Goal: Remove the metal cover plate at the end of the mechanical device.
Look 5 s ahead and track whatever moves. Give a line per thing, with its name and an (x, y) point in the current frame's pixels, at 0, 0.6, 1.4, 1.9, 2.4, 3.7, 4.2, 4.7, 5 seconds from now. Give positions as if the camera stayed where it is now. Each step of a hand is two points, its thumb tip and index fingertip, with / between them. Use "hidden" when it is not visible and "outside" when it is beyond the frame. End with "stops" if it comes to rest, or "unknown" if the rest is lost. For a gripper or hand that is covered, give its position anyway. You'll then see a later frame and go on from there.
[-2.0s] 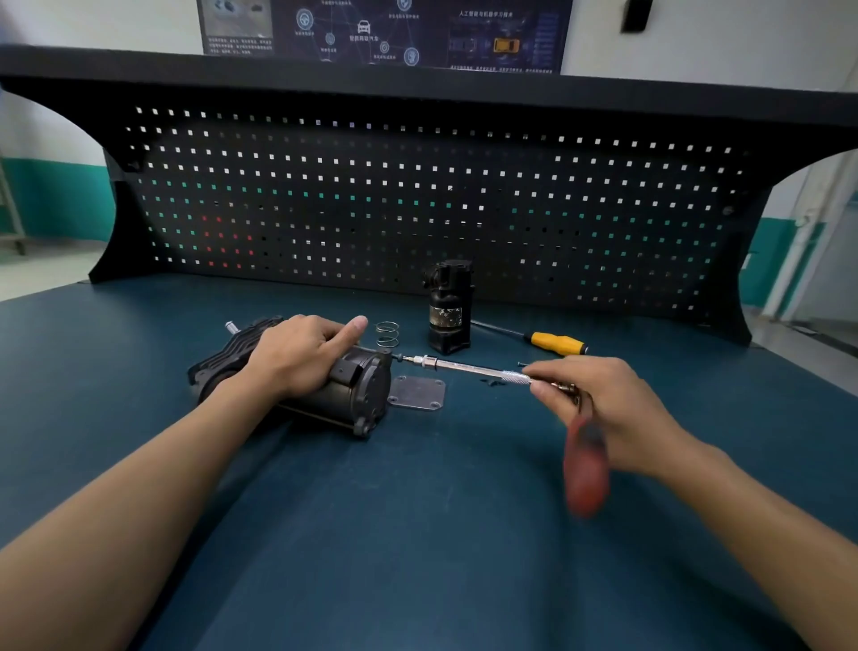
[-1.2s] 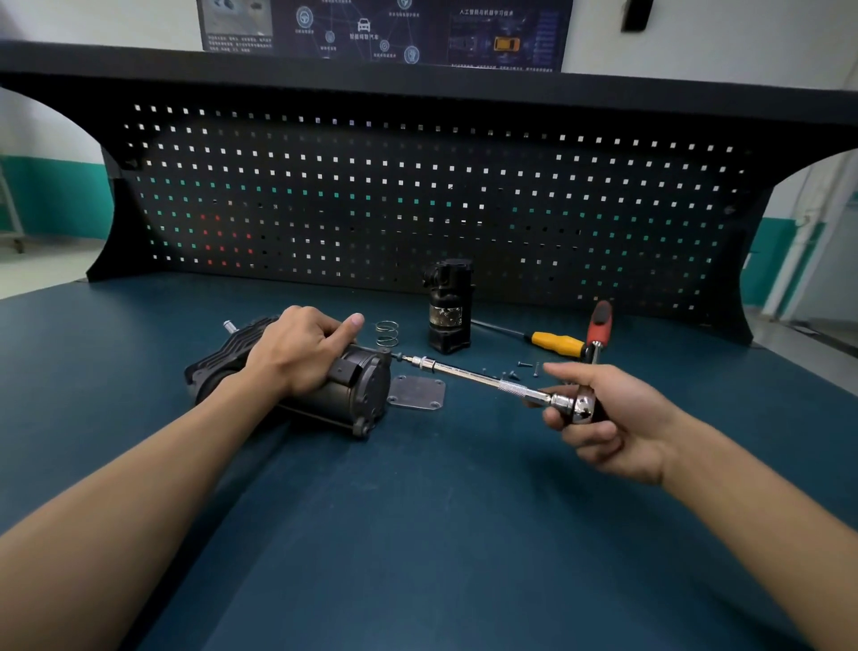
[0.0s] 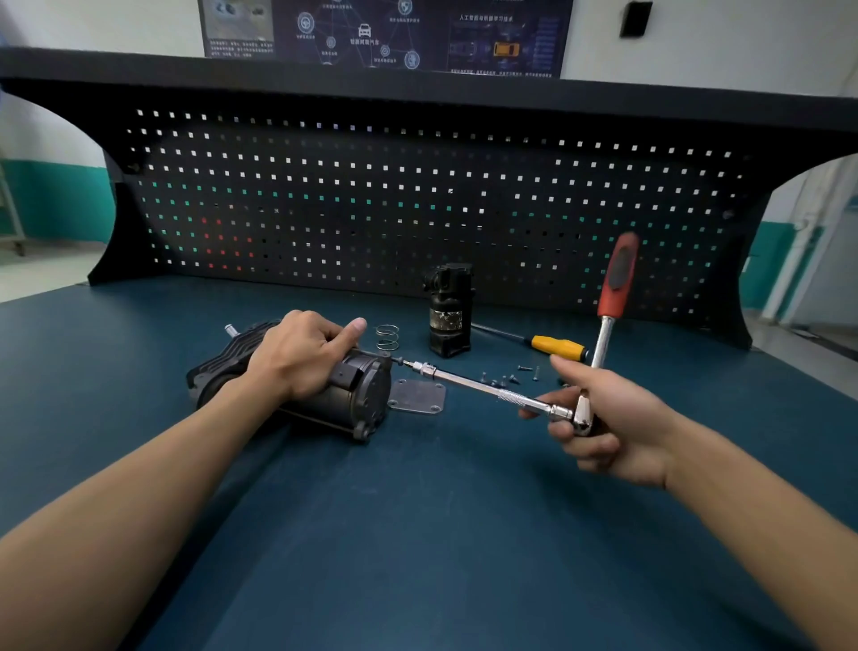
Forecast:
red-handled ratchet wrench with extension bar: (576, 408) (569, 397) (573, 408) (578, 405) (576, 410) (573, 413) (574, 405) (555, 392) (569, 414)
left hand: (365, 322)/(330, 353) (363, 322)/(356, 352) (357, 317)/(346, 354) (361, 324)/(343, 353) (359, 319)/(328, 354) (355, 316)/(354, 348) stops
right hand: (546, 359)/(521, 421) (536, 393)/(527, 393) (550, 370)/(523, 414) (537, 392)/(532, 379) (542, 354)/(528, 405) (549, 362)/(528, 404) (546, 365)/(529, 392) (538, 378)/(533, 398) (550, 379)/(533, 405)

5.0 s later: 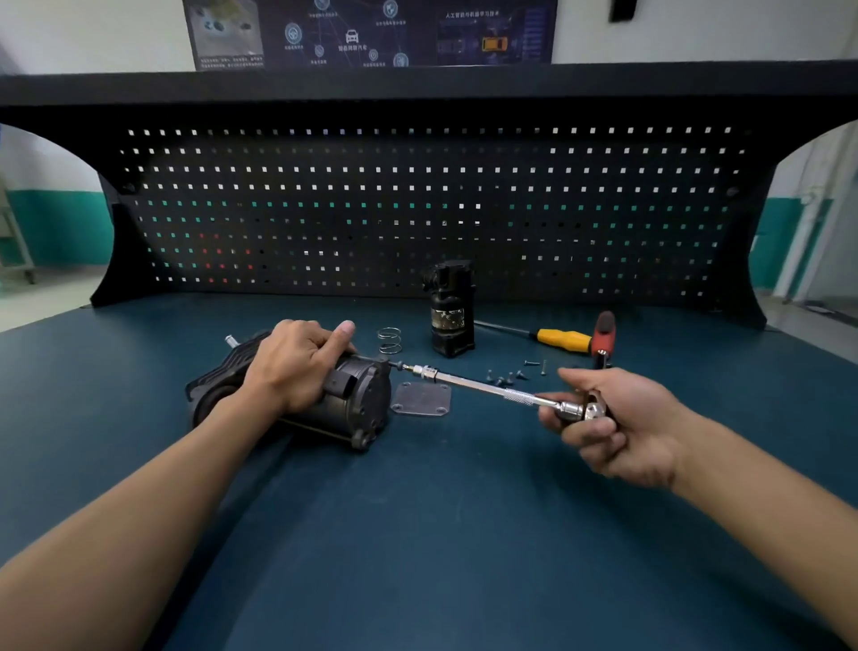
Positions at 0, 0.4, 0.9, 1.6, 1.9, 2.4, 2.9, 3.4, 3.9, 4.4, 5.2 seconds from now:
red-handled ratchet wrench with extension bar: (579, 408) (581, 404) (584, 397) (578, 407) (589, 402) (605, 386) (599, 397) (585, 420) (575, 432) stops
long thin metal bolt: (394, 364) (394, 364) (394, 364) (394, 364) (394, 364) (394, 364) (394, 364) (394, 364) (413, 365) (535, 370) (457, 394)
left hand: (349, 322)/(355, 351) (355, 330)/(352, 361) (347, 322)/(350, 352) (350, 323)/(352, 352) (351, 323)/(343, 359) (350, 324)/(341, 360) (355, 330)/(354, 298) (379, 424)/(377, 339) (414, 366)/(410, 365) (531, 367)/(520, 370) (479, 363)/(454, 329)
right hand: (556, 372)/(541, 401) (550, 358)/(535, 393) (538, 384)/(537, 394) (549, 356)/(530, 392) (547, 383)/(527, 371) (595, 359)/(575, 353) (585, 368)/(564, 366) (564, 395)/(548, 404) (548, 401)/(533, 413) (544, 405)/(532, 422) (546, 405)/(532, 421)

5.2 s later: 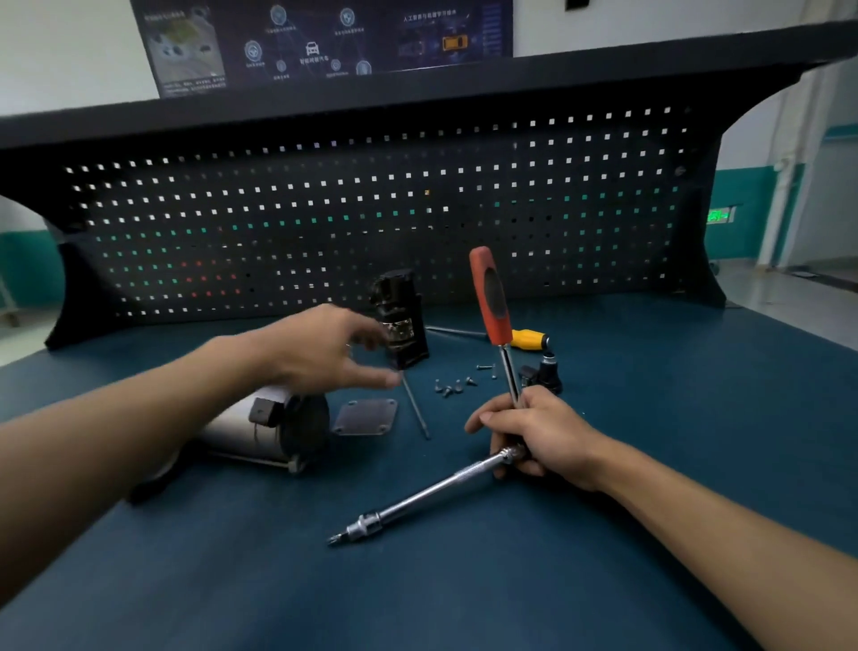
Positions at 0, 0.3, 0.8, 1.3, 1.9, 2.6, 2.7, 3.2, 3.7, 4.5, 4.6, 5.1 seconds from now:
red-handled ratchet wrench with extension bar: (512, 446) (512, 444) (522, 438) (531, 427) (528, 419) (521, 423) (522, 422) (515, 424) (523, 399) (518, 411) (514, 406) (507, 412)
cylindrical compressor motor with black head: (235, 430) (229, 420) (242, 412) (234, 426) (218, 425) (215, 429) (217, 428) (216, 429) (217, 430) (219, 430) (218, 429) (226, 424)
left hand: (403, 380)/(387, 344) (288, 469)/(287, 370) (329, 396)/(295, 398) (345, 395)/(307, 417) (318, 450)/(320, 403) (325, 432)/(330, 416) (326, 431)/(329, 417) (322, 428)/(333, 416) (323, 424)/(336, 421) (329, 436)/(339, 417) (342, 445)/(348, 408) (272, 405)/(268, 382)
right hand: (482, 414)/(470, 432) (482, 409)/(468, 430) (487, 404)/(474, 426) (500, 391)/(483, 413) (506, 379)/(508, 413) (496, 384)/(500, 420) (496, 384)/(501, 420) (481, 399)/(480, 423) (468, 381)/(479, 403) (466, 379)/(478, 406) (462, 375)/(473, 405) (482, 365)/(466, 413)

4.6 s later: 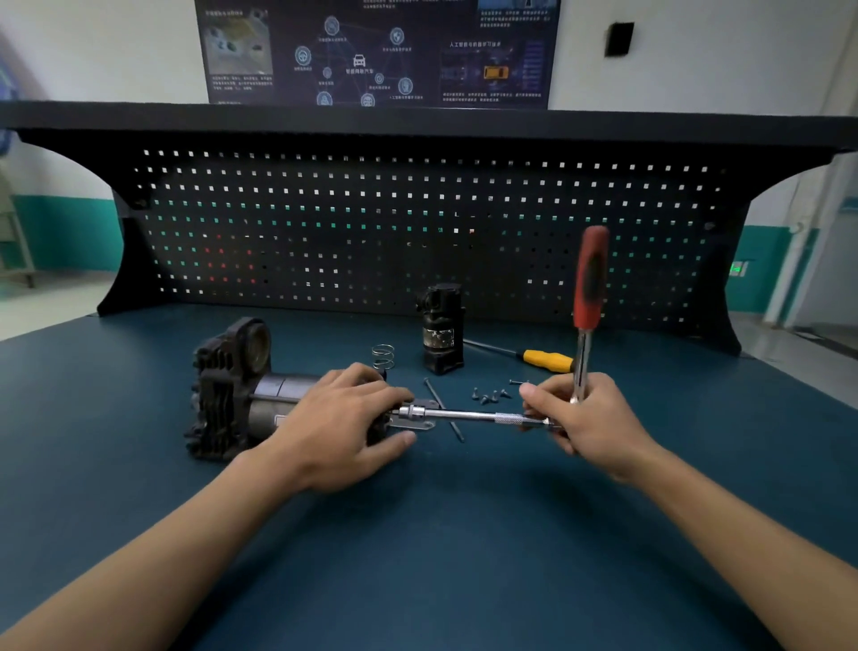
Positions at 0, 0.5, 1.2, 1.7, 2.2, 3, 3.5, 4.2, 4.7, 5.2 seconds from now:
red-handled ratchet wrench with extension bar: (563, 416) (558, 420) (564, 421) (558, 431) (562, 420) (552, 427) (560, 421) (550, 436) (558, 422) (558, 427)
left hand: (410, 431)/(409, 401) (354, 388)/(338, 369) (394, 361)/(337, 398) (395, 369)/(340, 402) (390, 366)/(331, 398) (392, 375)/(341, 404) (394, 375)/(332, 399) (392, 372)/(330, 399) (384, 368)/(341, 396) (384, 416)/(375, 370)
right hand: (519, 384)/(525, 412) (540, 377)/(518, 417) (533, 371)/(521, 412) (513, 408)/(518, 427) (512, 411)/(509, 406) (502, 412)/(507, 432) (511, 403)/(508, 427) (524, 383)/(508, 429) (518, 398)/(511, 427) (519, 399)/(510, 430)

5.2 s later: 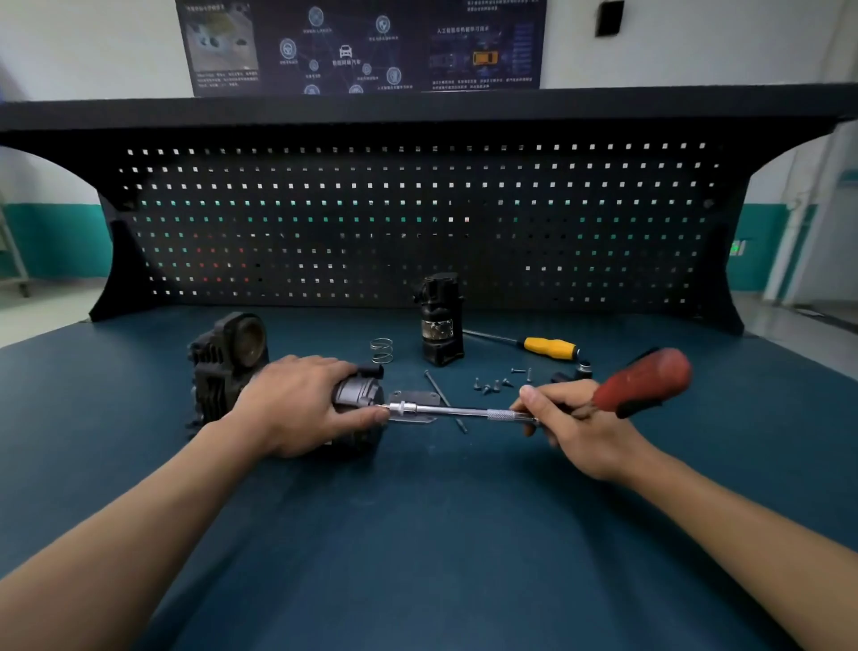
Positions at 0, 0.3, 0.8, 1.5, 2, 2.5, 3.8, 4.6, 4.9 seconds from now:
left hand: (383, 410)/(373, 365) (458, 467)/(446, 392) (481, 416)/(451, 431) (498, 409)/(474, 420) (490, 413)/(461, 431) (504, 412)/(483, 421) (515, 423)/(486, 429) (512, 406)/(481, 426) (504, 426)/(477, 444)
right hand: (522, 388)/(513, 419) (532, 368)/(518, 409) (522, 383)/(517, 411) (507, 416)/(503, 428) (533, 382)/(547, 422) (519, 419)/(515, 426) (519, 419)/(508, 423) (536, 367)/(515, 415) (525, 393)/(532, 428)

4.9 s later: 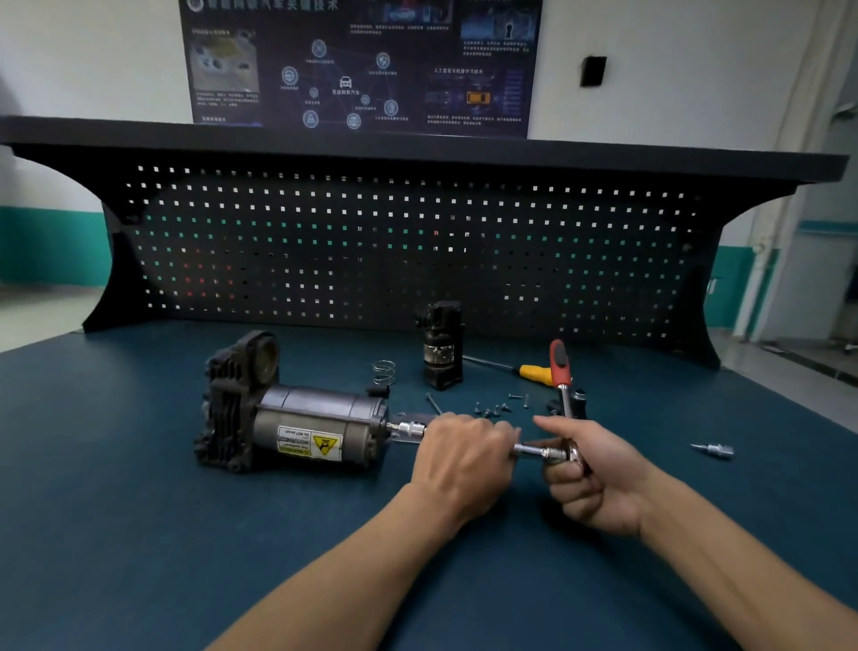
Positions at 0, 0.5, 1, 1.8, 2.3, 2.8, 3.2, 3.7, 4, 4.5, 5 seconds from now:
left hand: (510, 449)/(486, 465) (504, 444)/(496, 444) (507, 451)/(505, 447) (514, 455)/(521, 445) (512, 447)/(503, 446) (512, 449)/(505, 448) (512, 461)/(509, 458) (513, 442)/(508, 434) (510, 459)/(509, 453) (517, 456)/(501, 457) (508, 462)/(497, 456)
right hand: (530, 418)/(538, 451) (524, 430)/(523, 463) (522, 434)/(526, 473) (529, 423)/(533, 460) (524, 434)/(524, 455) (525, 441)/(521, 465) (533, 429)/(529, 460) (523, 451)/(515, 443) (536, 413)/(524, 466) (521, 449)/(520, 463) (535, 414)/(518, 464)

